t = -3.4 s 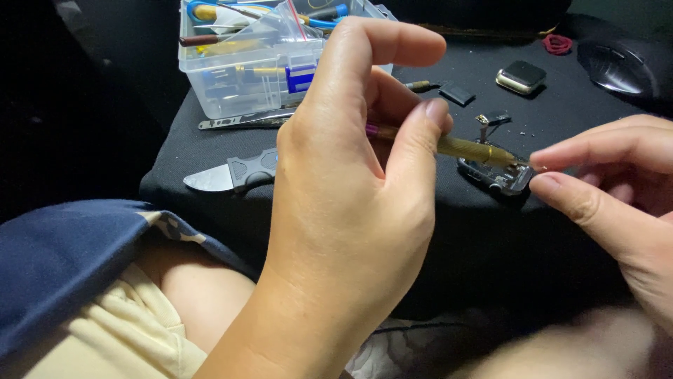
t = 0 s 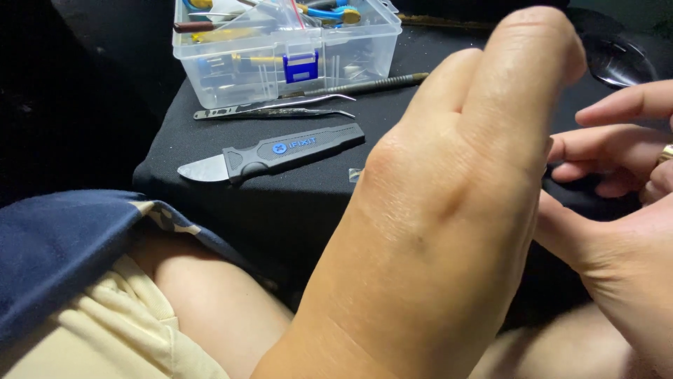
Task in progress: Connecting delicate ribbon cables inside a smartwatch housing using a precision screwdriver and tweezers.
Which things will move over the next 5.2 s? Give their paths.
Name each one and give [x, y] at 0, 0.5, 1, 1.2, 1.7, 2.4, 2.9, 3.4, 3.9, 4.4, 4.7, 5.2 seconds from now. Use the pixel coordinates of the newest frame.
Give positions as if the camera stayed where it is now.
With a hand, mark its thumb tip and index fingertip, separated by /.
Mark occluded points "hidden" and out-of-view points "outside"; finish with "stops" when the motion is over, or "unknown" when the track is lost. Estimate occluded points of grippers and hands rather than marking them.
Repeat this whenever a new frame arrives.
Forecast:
gold precision screwdriver: hidden hidden hidden hidden hidden hidden hidden hidden [354, 134] [365, 138] [403, 153] [422, 170]
open black smartwatch housing: hidden hidden [510, 172] [509, 177] [507, 175] [509, 174] [511, 176] [511, 176] [502, 165] [501, 159] stops
right hand: [503, 189]/[581, 123] [491, 192]/[577, 125] [486, 192]/[578, 127] [483, 175]/[574, 128] [478, 193]/[574, 130] [481, 190]/[575, 134] [485, 174]/[578, 133] [492, 193]/[578, 139] [511, 189]/[567, 130] [538, 160]/[553, 127] [541, 165]/[553, 142] [526, 170]/[531, 160]

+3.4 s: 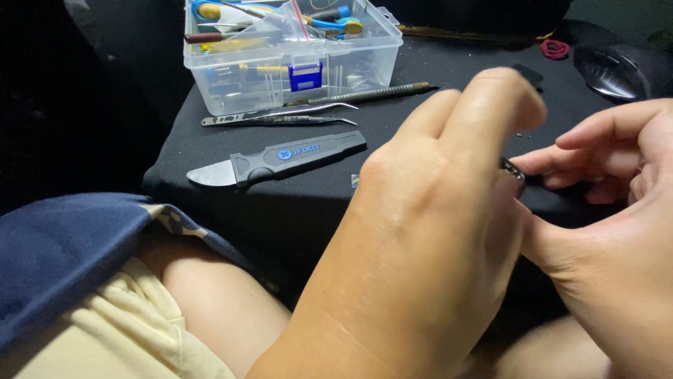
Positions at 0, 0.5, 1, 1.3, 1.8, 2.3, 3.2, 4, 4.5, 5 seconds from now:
gold precision screwdriver: hidden [358, 135] [369, 138] [405, 152] [424, 169] [423, 170] [422, 169] [435, 161] [461, 169] hidden
open black smartwatch housing: [509, 177] [500, 166] [499, 161] [499, 161] [499, 161] [499, 161] [499, 161] [506, 167] [510, 171] [513, 172]
left hand: [480, 196]/[527, 118] [401, 149]/[422, 90] [392, 132]/[398, 72] [436, 140]/[428, 79] [448, 146]/[440, 91] [448, 149]/[438, 91] [448, 152]/[433, 87] [455, 145]/[448, 80] [474, 158]/[468, 88] [484, 156]/[487, 80]
right hand: [490, 194]/[572, 142] [509, 190]/[562, 133] [535, 163]/[549, 130] [537, 167]/[549, 145] [523, 172]/[528, 162] [523, 175]/[530, 169] [521, 179]/[528, 168] [500, 188]/[518, 157] [493, 188]/[516, 165] [496, 188]/[517, 165]

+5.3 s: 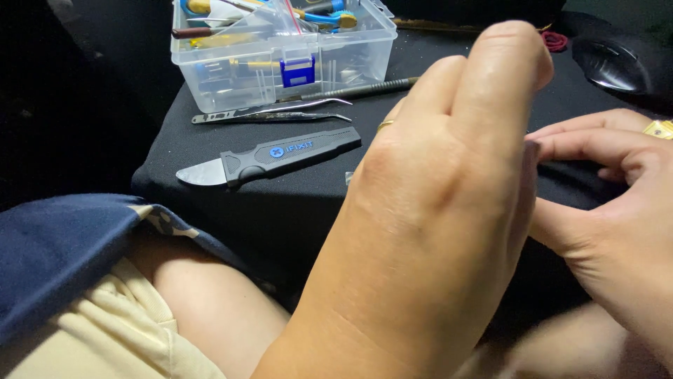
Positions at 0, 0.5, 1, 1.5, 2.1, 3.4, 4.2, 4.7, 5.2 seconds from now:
gold precision screwdriver: hidden hidden hidden hidden hidden hidden [453, 140] [413, 122] [407, 121]
open black smartwatch housing: hidden hidden hidden [522, 173] [511, 170] [504, 169] [485, 158] stops
left hand: [486, 151]/[495, 68] [505, 139]/[528, 42] [521, 141]/[556, 36] [480, 169]/[519, 70] [502, 142]/[474, 126] [498, 136]/[454, 164] [479, 87]/[441, 123] [456, 74]/[430, 113] [437, 93]/[417, 130]
right hand: [496, 182]/[512, 167] [505, 195]/[514, 162] [514, 202]/[513, 163] [487, 186]/[509, 162] [484, 181]/[511, 161] [478, 174]/[508, 158] [552, 139]/[538, 120] [531, 133]/[527, 124] [534, 134]/[523, 127]

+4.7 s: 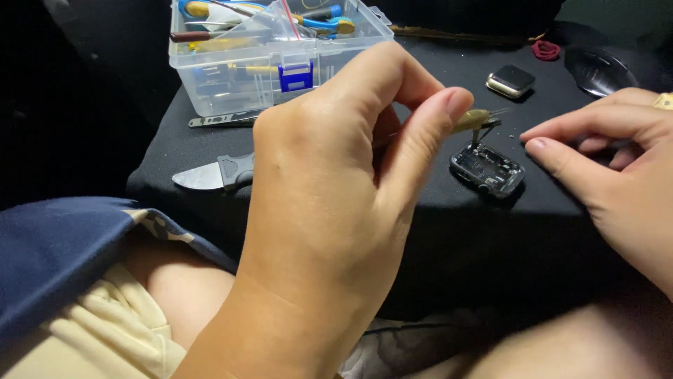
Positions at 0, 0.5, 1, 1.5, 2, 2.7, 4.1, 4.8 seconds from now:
gold precision screwdriver: [421, 132] [416, 131] [476, 92] [478, 113] [438, 138] [441, 159] stops
left hand: [464, 86]/[437, 123] [446, 104]/[424, 140] [503, 68]/[469, 85] [508, 87]/[465, 103] [464, 99]/[453, 140] [471, 124]/[456, 167] [475, 122]/[455, 172] [476, 127]/[458, 174]
right hand: [530, 141]/[526, 132] [533, 143]/[522, 135] [590, 131]/[569, 110] [602, 131]/[589, 116] [574, 144]/[575, 122] [539, 164]/[540, 155] [546, 164]/[548, 156] [539, 168]/[545, 160]

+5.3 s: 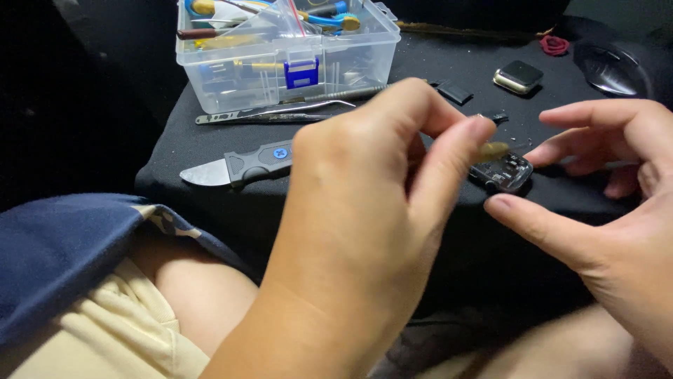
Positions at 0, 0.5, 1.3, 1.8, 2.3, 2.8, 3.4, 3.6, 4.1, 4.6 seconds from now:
gold precision screwdriver: [452, 156] [470, 158] [478, 156] hidden hidden hidden hidden hidden hidden hidden
open black smartwatch housing: [500, 172] [501, 168] [499, 165] [513, 168] [516, 165] hidden hidden hidden hidden hidden
left hand: [482, 126]/[468, 154] [486, 135]/[462, 158] [487, 136]/[460, 158] [515, 150]/[464, 161] [536, 119]/[500, 143] [570, 118]/[539, 140] [575, 110]/[545, 129] [581, 93]/[557, 108] [562, 110]/[540, 122] [555, 114]/[540, 122]
right hand: [492, 204]/[554, 119] [492, 188]/[556, 120] [491, 189]/[556, 118] [484, 169]/[547, 116] [481, 169]/[546, 113] [503, 184]/[546, 117] [506, 183]/[548, 118] [509, 176]/[544, 125] [497, 173]/[549, 118] [499, 170]/[551, 118]

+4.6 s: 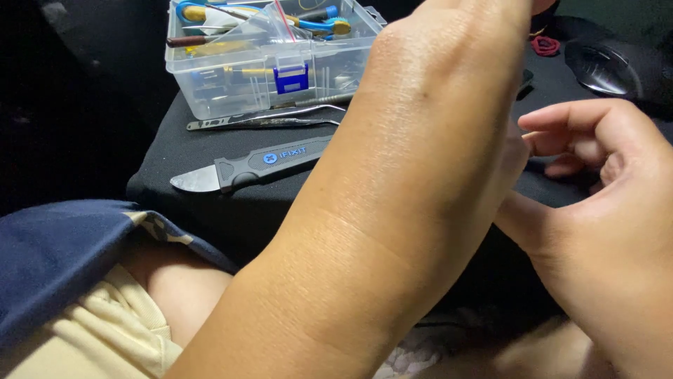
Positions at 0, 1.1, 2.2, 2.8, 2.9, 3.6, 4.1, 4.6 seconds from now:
open black smartwatch housing: hidden hidden hidden hidden hidden hidden [500, 173] [482, 168]
left hand: [521, 120]/[506, 128] [540, 132]/[535, 130] [539, 80]/[538, 68] [542, 63]/[546, 44] [554, 62]/[562, 41] [562, 47]/[576, 19] [473, 75]/[486, 44] [329, 82]/[366, 8]
right hand: [479, 174]/[528, 121] [509, 190]/[535, 140] [495, 181]/[531, 132] [501, 181]/[532, 132] [511, 189]/[530, 134] [502, 186]/[530, 135] [467, 183]/[522, 126] [481, 180]/[551, 119]

